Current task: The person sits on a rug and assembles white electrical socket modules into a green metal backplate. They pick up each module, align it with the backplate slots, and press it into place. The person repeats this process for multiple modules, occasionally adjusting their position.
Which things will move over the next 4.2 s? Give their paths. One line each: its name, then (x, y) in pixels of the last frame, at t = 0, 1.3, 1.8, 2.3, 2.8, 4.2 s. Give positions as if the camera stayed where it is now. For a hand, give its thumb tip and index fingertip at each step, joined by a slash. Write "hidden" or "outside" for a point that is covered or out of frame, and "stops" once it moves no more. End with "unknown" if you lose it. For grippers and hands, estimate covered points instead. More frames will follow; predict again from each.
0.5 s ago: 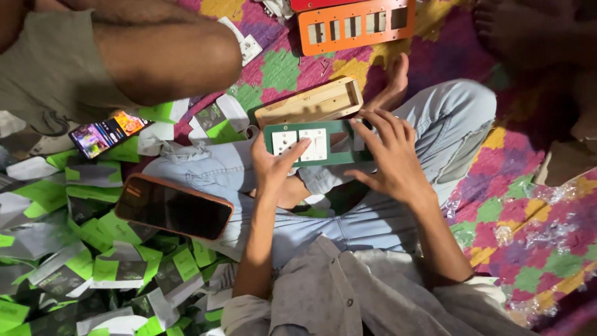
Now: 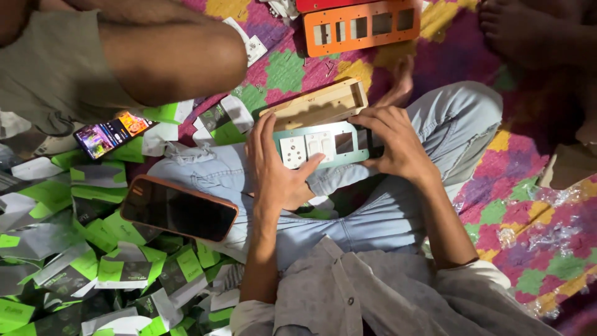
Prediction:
green metal backplate with white socket modules: (328, 146) (323, 156) stops
left hand: (322, 156)/(274, 114) (326, 174)/(317, 130) stops
right hand: (365, 168)/(352, 120) (345, 170)/(331, 132) (338, 173)/(336, 125) (409, 215)/(403, 212) (405, 225)/(401, 224) (406, 242)/(406, 241)

